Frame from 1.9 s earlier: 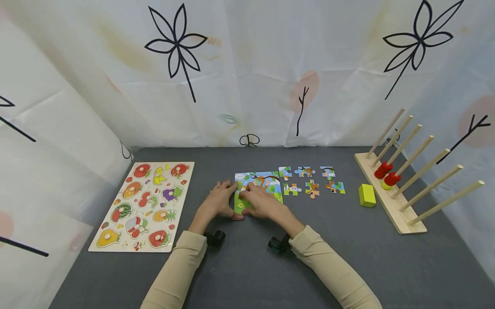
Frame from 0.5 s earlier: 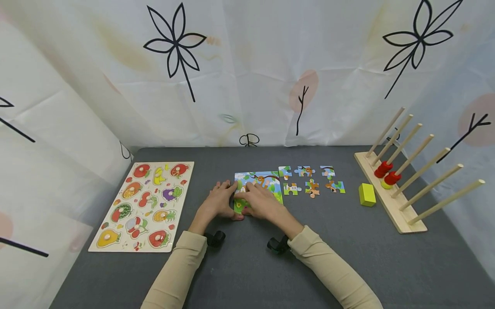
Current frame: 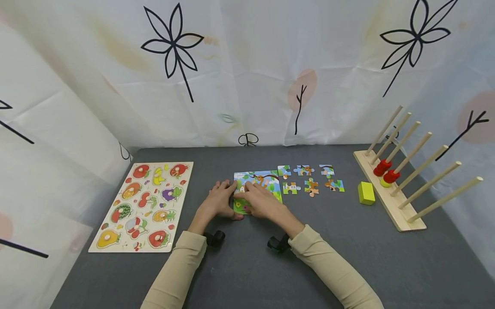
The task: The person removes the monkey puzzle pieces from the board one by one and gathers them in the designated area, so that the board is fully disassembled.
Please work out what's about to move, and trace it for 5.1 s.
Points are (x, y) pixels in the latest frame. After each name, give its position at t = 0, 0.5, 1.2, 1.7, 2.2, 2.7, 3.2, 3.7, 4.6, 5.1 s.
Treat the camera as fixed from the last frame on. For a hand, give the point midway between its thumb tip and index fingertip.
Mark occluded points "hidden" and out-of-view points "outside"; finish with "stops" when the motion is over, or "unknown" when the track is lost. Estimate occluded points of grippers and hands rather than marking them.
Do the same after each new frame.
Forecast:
green corner jigsaw piece with flowers: (241, 203) (244, 199) (264, 198) (283, 198) (291, 203) stops
green edge jigsaw piece with monkey face part: hidden hidden (259, 204) (259, 204) (259, 204) (259, 204) (259, 204) (250, 204) (244, 205) (243, 204)
right hand: (236, 205) (240, 202) (261, 198) (281, 200) (289, 205) (287, 204) (268, 208) (248, 213) (240, 212) (241, 213)

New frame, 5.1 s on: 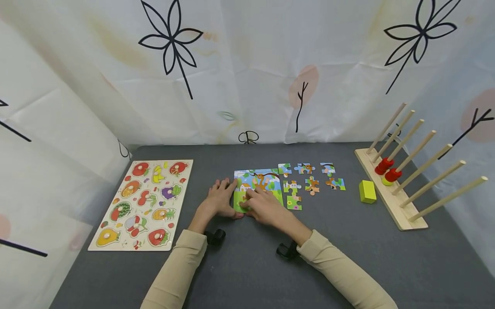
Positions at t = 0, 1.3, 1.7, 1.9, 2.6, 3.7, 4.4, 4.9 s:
green edge jigsaw piece with monkey face part: (243, 203) (243, 203) (243, 203) (246, 202) (249, 203) (290, 198) (320, 205) (318, 204)
right hand: (241, 212) (240, 208) (241, 210) (243, 208) (244, 211) (283, 202) (314, 208) (312, 206)

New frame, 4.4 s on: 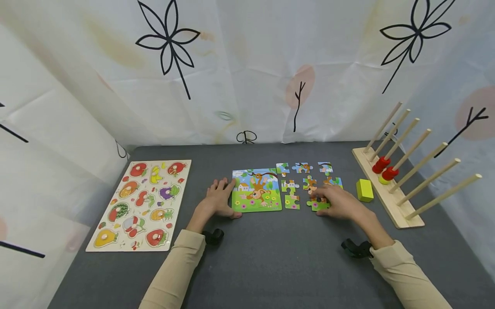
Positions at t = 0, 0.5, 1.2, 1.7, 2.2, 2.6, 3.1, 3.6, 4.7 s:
right hand: (312, 207) (310, 205) (283, 195) (262, 200) (261, 205) stops

